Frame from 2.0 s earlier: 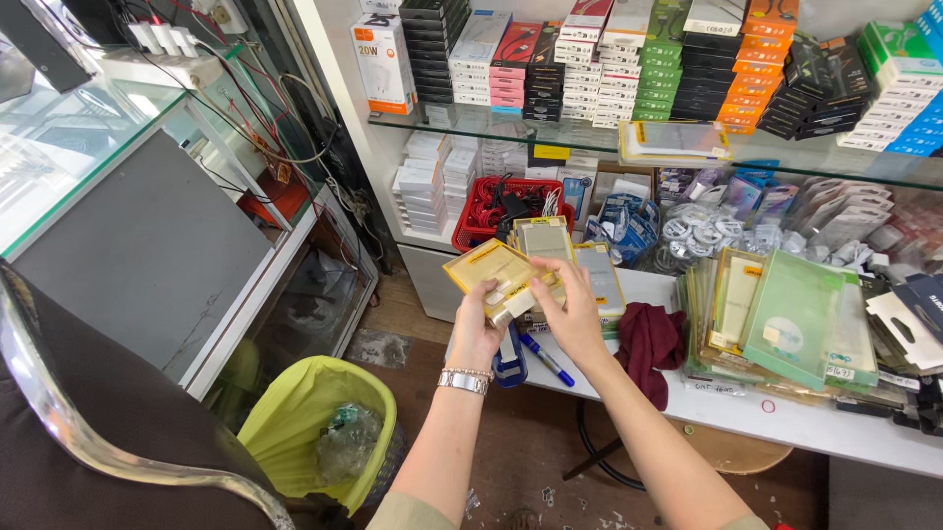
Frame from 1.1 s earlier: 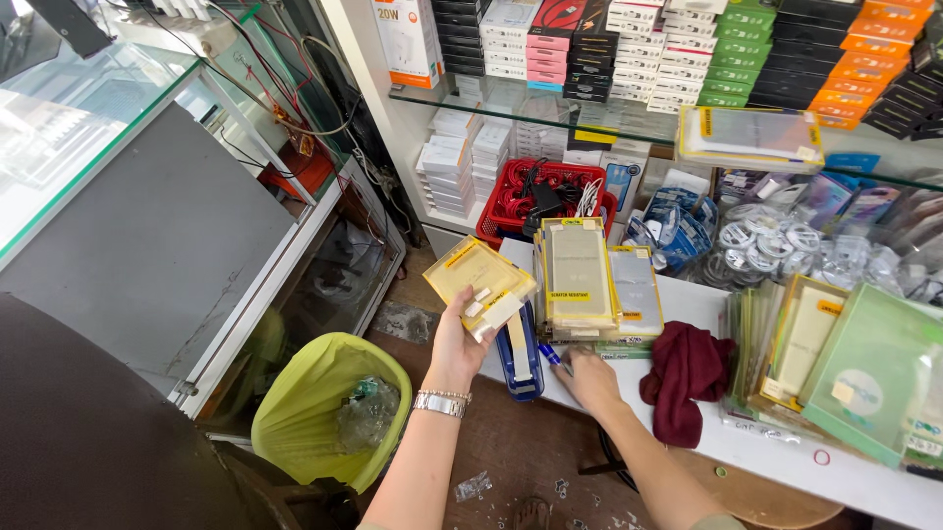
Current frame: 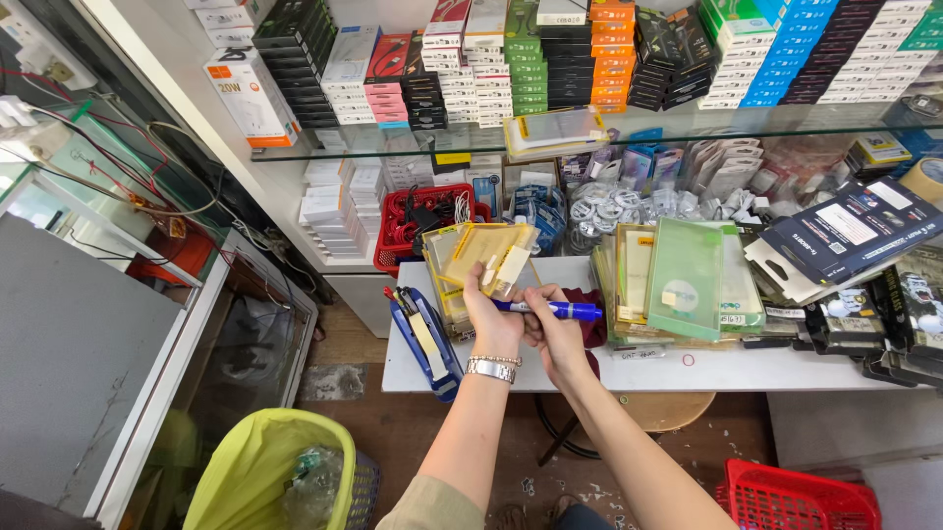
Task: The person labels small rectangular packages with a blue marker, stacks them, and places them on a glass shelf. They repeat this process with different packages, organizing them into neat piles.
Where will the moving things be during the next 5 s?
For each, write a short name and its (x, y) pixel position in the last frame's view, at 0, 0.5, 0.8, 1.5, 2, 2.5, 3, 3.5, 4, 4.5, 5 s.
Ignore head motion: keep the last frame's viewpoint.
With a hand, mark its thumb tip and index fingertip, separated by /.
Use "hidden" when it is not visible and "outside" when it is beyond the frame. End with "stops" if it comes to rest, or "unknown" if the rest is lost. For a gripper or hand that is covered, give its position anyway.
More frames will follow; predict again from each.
clear yellow-edged screen protector package: (489, 256) (465, 254) (495, 252) (515, 254) stops
blue marker: (548, 309) (597, 335) (602, 276) (598, 296) stops
left hand: (475, 269)/(490, 266) (446, 259)/(454, 265) (482, 259)/(493, 264) (509, 262)/(524, 270) (510, 262)/(528, 269) (505, 264)/(522, 272) stops
right hand: (535, 296)/(540, 304) (563, 325)/(569, 314) (560, 279)/(559, 269) (552, 296)/(560, 292) stops

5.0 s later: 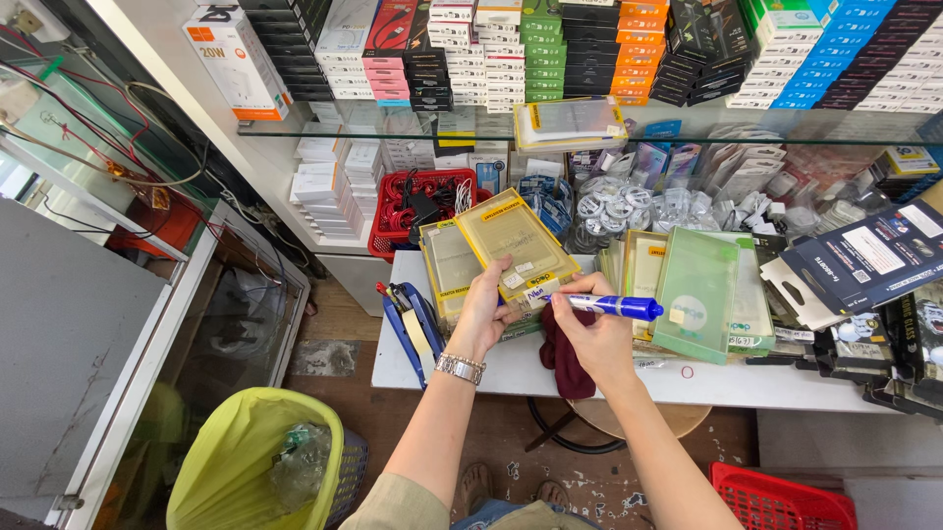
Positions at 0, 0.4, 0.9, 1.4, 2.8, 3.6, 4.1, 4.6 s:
clear yellow-edged screen protector package: (516, 249) (515, 250) (516, 249) (517, 246) (518, 250) (555, 224) (535, 263) (527, 265)
blue marker: (604, 305) (608, 303) (616, 300) (625, 302) (620, 300) (597, 223) (563, 256) (508, 272)
left hand: (505, 256)/(520, 265) (505, 256)/(522, 266) (504, 257)/(521, 264) (506, 255)/(522, 265) (505, 257)/(521, 267) (451, 237)/(458, 249) (457, 267)/(439, 274) (446, 275)/(432, 282)
right hand: (554, 299)/(565, 295) (556, 297)/(566, 294) (560, 294)/(567, 289) (573, 295)/(580, 291) (567, 296)/(576, 295) (573, 235)/(580, 207) (545, 252)/(557, 241) (490, 267)/(499, 253)

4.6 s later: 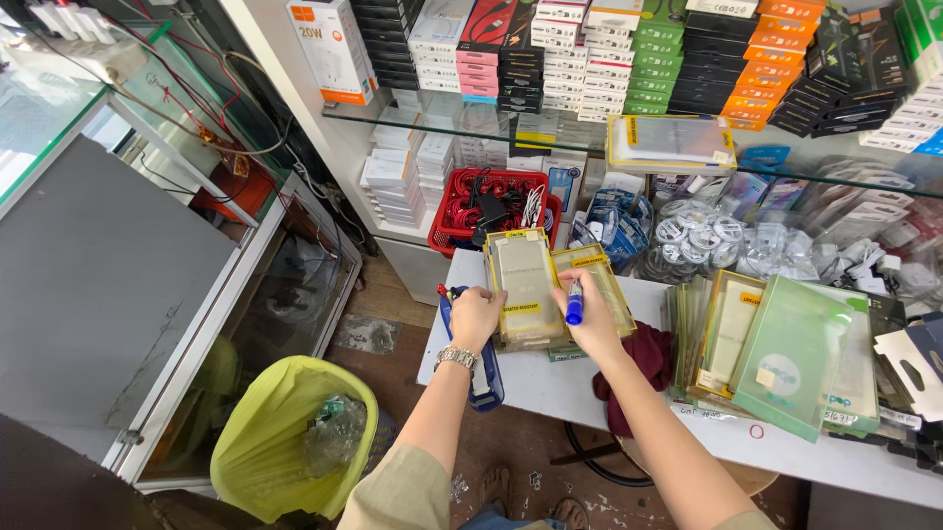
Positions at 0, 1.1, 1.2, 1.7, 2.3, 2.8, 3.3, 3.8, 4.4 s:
blue marker: (575, 302) (498, 391) (498, 392) (527, 416) (529, 408) (548, 427) (593, 366) (593, 316) (596, 304)
strip of masking tape: hidden hidden hidden (508, 395) (506, 394) (519, 415) (555, 353) (555, 310) (558, 301)
left hand: (506, 293)/(489, 298) (489, 395)/(489, 379) (490, 393)/(487, 377) (498, 395)/(483, 380) (498, 388)/(487, 389) (500, 386)/(493, 383) (543, 345)/(541, 349) (507, 306)/(490, 315) (529, 283)/(522, 299)
right hand: (555, 294)/(567, 279) (500, 384)/(498, 375) (497, 384)/(500, 376) (512, 404)/(530, 397) (511, 398)/(529, 394) (525, 414)/(545, 403) (563, 358)/(584, 339) (570, 311)/(585, 293) (570, 298)/(587, 280)

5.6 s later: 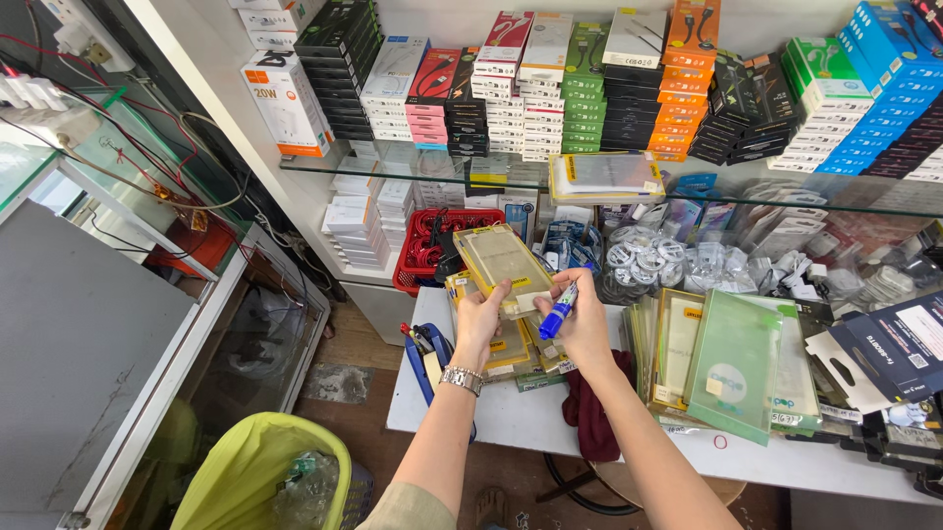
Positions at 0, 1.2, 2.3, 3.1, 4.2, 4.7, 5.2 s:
blue marker: (558, 311) (559, 303) (593, 316) (587, 316) (585, 317) (587, 317) (595, 312)
right hand: (533, 301)/(556, 279) (532, 296)/(569, 265) (551, 311)/(556, 306) (547, 311)/(553, 308) (548, 312)/(554, 309) (549, 311)/(553, 308) (554, 305)/(559, 302)

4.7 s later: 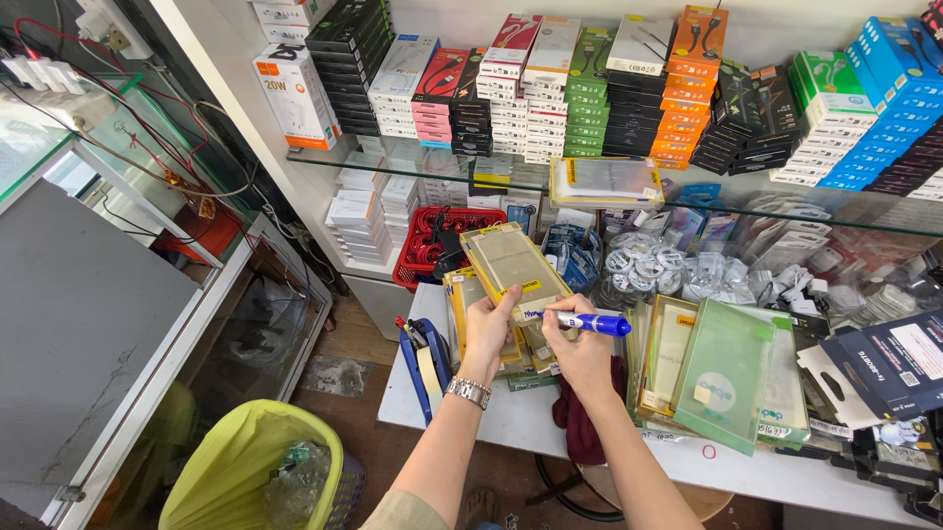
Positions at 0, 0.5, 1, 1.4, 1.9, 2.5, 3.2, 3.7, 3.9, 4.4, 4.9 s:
blue marker: (584, 321) (591, 317) (594, 317) (591, 317) (605, 311) (600, 306) (617, 298) (553, 314) (481, 410) (469, 416) (481, 445)
clear yellow-edged screen protector package: (514, 271) (513, 267) (513, 267) (513, 267) (513, 268) (512, 268) (576, 310) (563, 329) stops
left hand: (516, 288)/(522, 300) (515, 284)/(520, 297) (513, 282)/(519, 296) (513, 283)/(518, 295) (512, 285)/(518, 297) (513, 283)/(518, 298) (479, 293)/(475, 298) (441, 308)/(443, 315) (427, 374)/(428, 374) (458, 429)/(457, 415) (457, 428)/(444, 407)
right hand: (545, 314)/(550, 311) (551, 308)/(556, 305) (551, 306)/(556, 304) (552, 306)/(555, 303) (562, 302)/(563, 300) (562, 300)/(565, 301) (590, 304)/(600, 286) (529, 297)/(527, 288) (473, 400)/(468, 392) (465, 406)/(467, 396) (470, 428)/(489, 419)

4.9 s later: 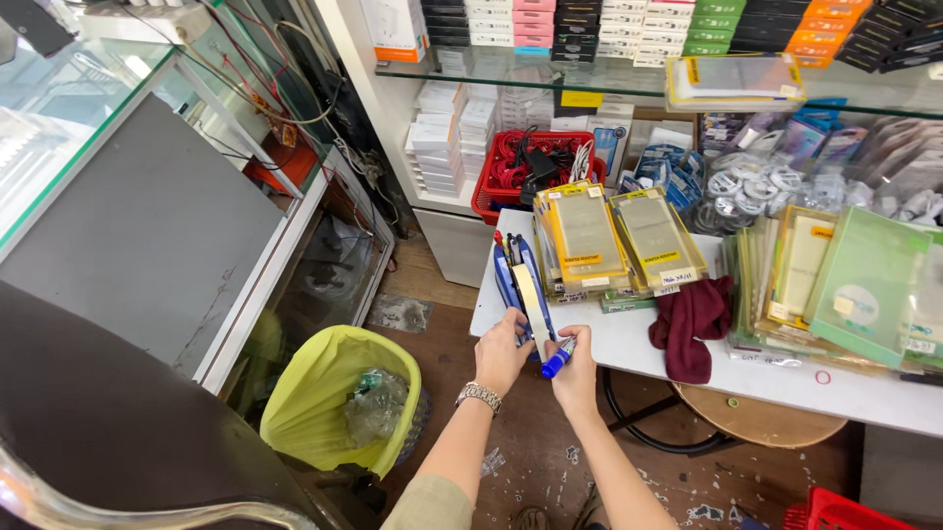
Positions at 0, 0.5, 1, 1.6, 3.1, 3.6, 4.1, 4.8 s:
blue marker: (558, 358) (561, 358) (572, 387) (652, 318) (671, 252) (666, 244) (674, 228) (717, 214)
clear orange-yellow-edged screen protector package: (582, 234) (582, 234) (582, 234) (582, 234) (606, 186) (621, 161) (606, 164) (594, 161)
strip of masking tape: (541, 342) (539, 342) (552, 367) (601, 294) (632, 243) (646, 227) (631, 228) (619, 225)
left hand: (533, 343)/(521, 322) (530, 346)/(538, 328) (536, 340)/(536, 321) (588, 286)/(588, 289) (594, 218)/(597, 234) (609, 201)/(606, 212) (596, 201)/(602, 210) (585, 196)/(594, 205)
right hand: (547, 341)/(566, 334) (545, 345)/(562, 345) (556, 374)/(576, 370) (627, 300)/(643, 290) (641, 237)/(659, 215) (638, 231)/(668, 204) (644, 213)/(673, 197) (686, 189)/(687, 177)

